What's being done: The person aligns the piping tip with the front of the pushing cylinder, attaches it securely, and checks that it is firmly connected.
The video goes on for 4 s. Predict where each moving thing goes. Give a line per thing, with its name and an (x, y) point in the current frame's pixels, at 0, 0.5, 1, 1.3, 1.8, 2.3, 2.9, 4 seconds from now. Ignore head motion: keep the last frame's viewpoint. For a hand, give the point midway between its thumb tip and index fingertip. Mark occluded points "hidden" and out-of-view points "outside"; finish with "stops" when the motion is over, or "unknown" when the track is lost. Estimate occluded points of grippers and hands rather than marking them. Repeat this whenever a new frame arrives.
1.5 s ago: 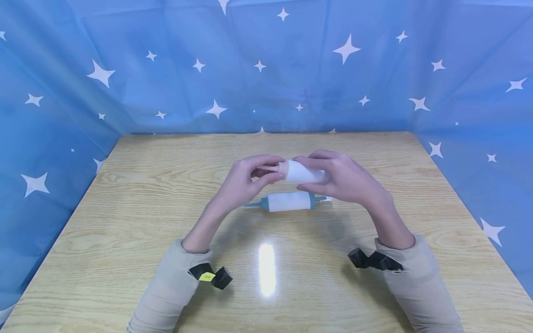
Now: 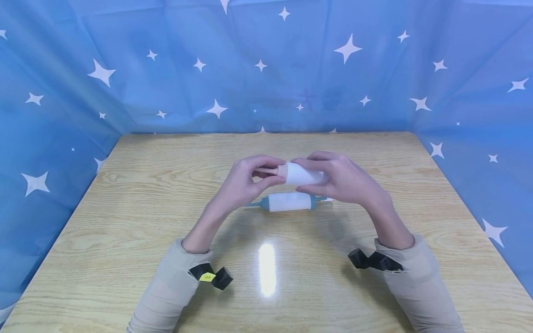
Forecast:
white piping cylinder with pink plunger: (306, 175) (308, 173) (307, 175) (307, 175) (308, 175) (306, 176) (305, 170) (297, 162)
pink piping tip: (277, 171) (278, 169) (276, 171) (276, 171) (277, 171) (275, 172) (269, 167) (258, 160)
left hand: (292, 173) (293, 170) (291, 175) (292, 175) (291, 175) (296, 176) (289, 170) (279, 162)
right hand: (304, 178) (305, 177) (303, 179) (303, 179) (303, 179) (302, 179) (308, 173) (321, 164)

